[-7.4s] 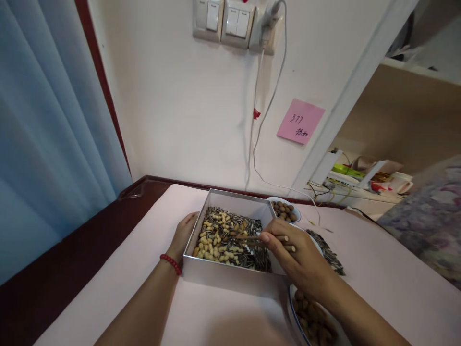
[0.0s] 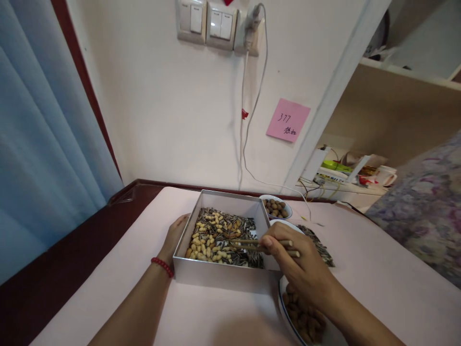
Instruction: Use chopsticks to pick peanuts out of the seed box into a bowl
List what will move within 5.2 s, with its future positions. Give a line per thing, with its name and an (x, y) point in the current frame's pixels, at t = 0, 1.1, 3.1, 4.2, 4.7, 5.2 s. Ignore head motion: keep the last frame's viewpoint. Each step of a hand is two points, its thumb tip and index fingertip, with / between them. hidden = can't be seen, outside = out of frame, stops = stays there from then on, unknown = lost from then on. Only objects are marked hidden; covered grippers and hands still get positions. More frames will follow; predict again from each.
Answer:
pair of wooden chopsticks: (261, 246) (252, 241) (338, 247) (278, 239) (414, 259) (354, 255)
right hand: (266, 236)/(269, 253) (256, 232)/(261, 251) (365, 249)/(344, 248) (287, 230)/(286, 246) (445, 264)/(418, 260) (378, 258)/(355, 258)

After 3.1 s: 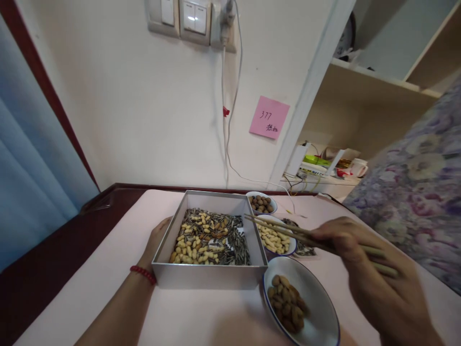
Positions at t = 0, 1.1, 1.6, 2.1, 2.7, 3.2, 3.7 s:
pair of wooden chopsticks: (311, 239) (259, 236) (375, 244) (325, 246) (253, 233) (305, 238) hidden
right hand: (334, 238)/(316, 239) (266, 226)/(267, 242) (398, 245)/(378, 244) (344, 246)/(325, 248) (257, 224)/(263, 240) (323, 238)/(312, 239) unknown

